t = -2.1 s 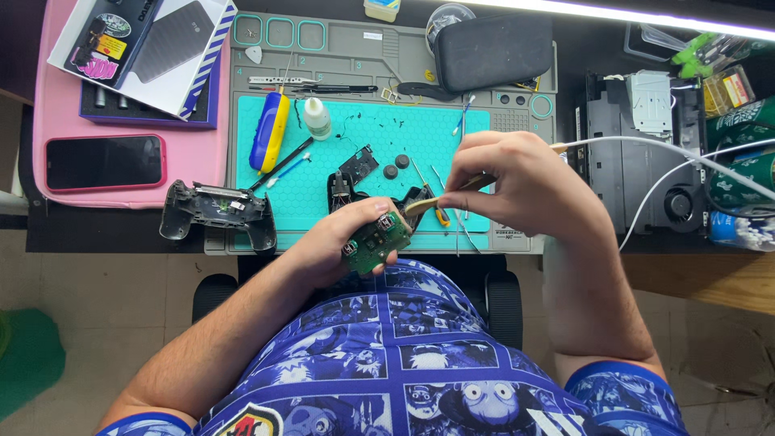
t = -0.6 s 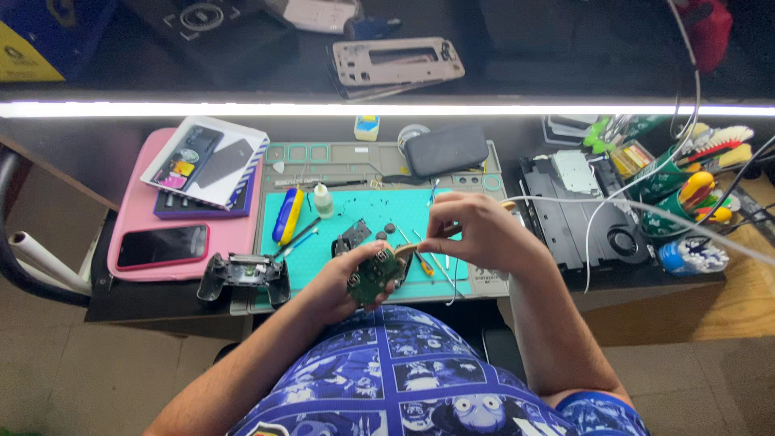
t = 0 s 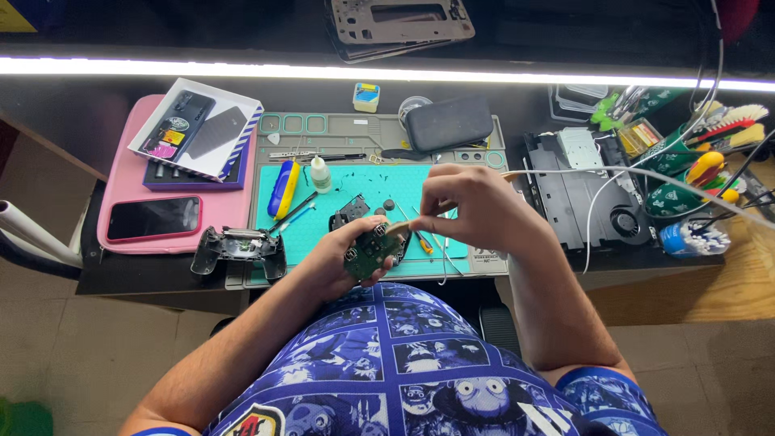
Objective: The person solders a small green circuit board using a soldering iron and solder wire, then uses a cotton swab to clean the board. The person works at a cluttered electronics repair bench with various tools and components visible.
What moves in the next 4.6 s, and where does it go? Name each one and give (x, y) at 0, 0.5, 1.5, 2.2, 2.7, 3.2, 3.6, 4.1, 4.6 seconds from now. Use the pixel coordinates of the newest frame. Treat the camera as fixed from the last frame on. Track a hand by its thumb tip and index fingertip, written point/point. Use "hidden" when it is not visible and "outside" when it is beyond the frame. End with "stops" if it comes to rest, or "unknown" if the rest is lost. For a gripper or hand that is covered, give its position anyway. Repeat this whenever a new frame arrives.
small green circuit board: (371, 249) (378, 249) (376, 254) (375, 245) (376, 245) (380, 248) (380, 257) (380, 265) (380, 267)
wooden toothbrush: (441, 208) (428, 178) (435, 229) (424, 236) (451, 207) (458, 205) (443, 224) (448, 236) (452, 226)
left hand: (378, 216)/(390, 231) (384, 220)/(402, 229) (383, 221)/(398, 233) (380, 218)/(396, 224) (383, 215)/(395, 228) (387, 214)/(403, 228) (385, 227)/(397, 238) (384, 235)/(402, 247) (384, 235)/(401, 247)
right hand: (413, 224)/(432, 218) (399, 181)/(447, 82) (410, 247)/(425, 241) (399, 253)/(415, 245) (422, 223)/(441, 216) (426, 219)/(443, 214) (410, 248)/(424, 241) (416, 252)/(429, 247) (422, 238)/(439, 234)

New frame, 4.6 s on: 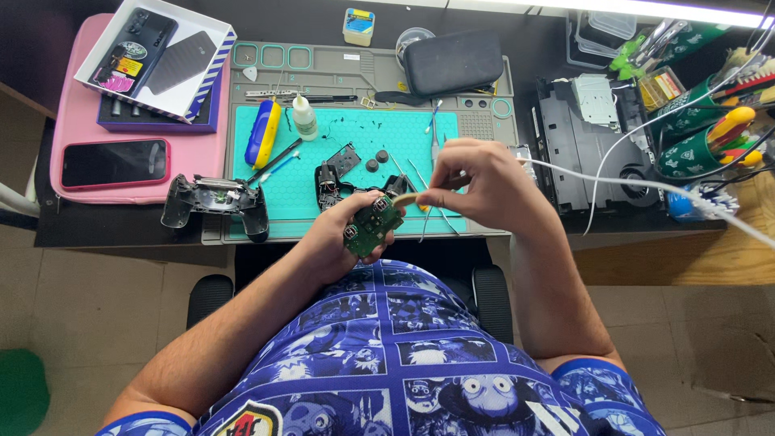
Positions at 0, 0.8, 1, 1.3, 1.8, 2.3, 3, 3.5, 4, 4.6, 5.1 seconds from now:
small green circuit board: (371, 225) (353, 191) (357, 190) (351, 171) (354, 167) (363, 175) (345, 166) (342, 168) (351, 175) (358, 179) (358, 173)
wooden toothbrush: (453, 183) (423, 226) (413, 217) (405, 200) (427, 188) (438, 182) (432, 179) (434, 184) (433, 192) (436, 186) (429, 189)
left hand: (376, 191)/(395, 204) (335, 157)/(371, 158) (337, 157)/(373, 156) (312, 148)/(352, 139) (324, 151)/(349, 143) (330, 157)/(353, 151) (328, 156)/(334, 144) (325, 157)/(332, 144) (324, 157)/(353, 149) (329, 156)/(361, 149) (330, 153)/(364, 141)
right hand: (419, 196)/(438, 192) (391, 224)/(406, 223) (384, 211)/(397, 217) (390, 193)/(382, 172) (400, 178)/(390, 161) (404, 178)/(401, 170) (406, 167)/(399, 161) (399, 179)/(402, 172) (393, 191)/(399, 185) (401, 189)/(406, 184) (391, 196)/(395, 192)

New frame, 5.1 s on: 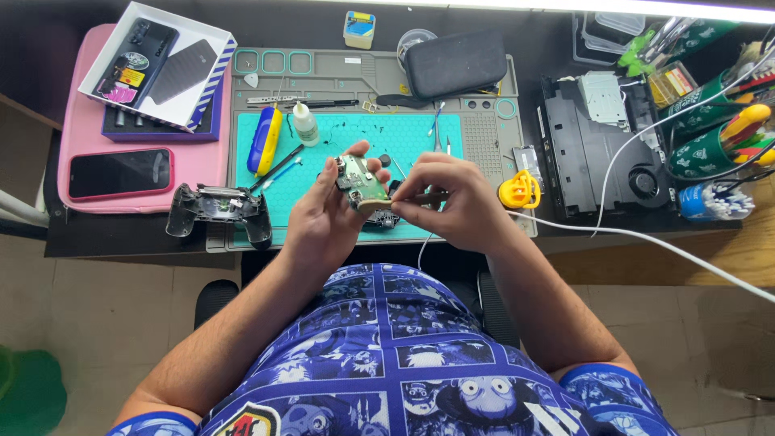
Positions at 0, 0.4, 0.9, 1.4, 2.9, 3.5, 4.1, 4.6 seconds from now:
small green circuit board: (360, 180) (350, 170) (348, 161) (355, 157) (343, 159) (344, 162) (338, 156) (333, 144)
wooden toothbrush: (430, 197) (405, 207) (393, 183) (392, 188) (495, 120) (388, 190) (393, 188) (388, 193)
left hand: (331, 161)/(365, 147) (321, 147)/(361, 129) (318, 139)/(348, 118) (332, 136)/(363, 118) (313, 140)/(344, 120) (314, 142)/(349, 117) (310, 136)/(342, 115) (302, 127)/(335, 105)
right hand: (392, 205)/(396, 201) (380, 197)/(373, 192) (393, 183)/(380, 164) (388, 187)/(371, 169) (537, 80)/(499, 82) (394, 195)/(389, 228) (399, 198)/(405, 225) (390, 202)/(404, 226)

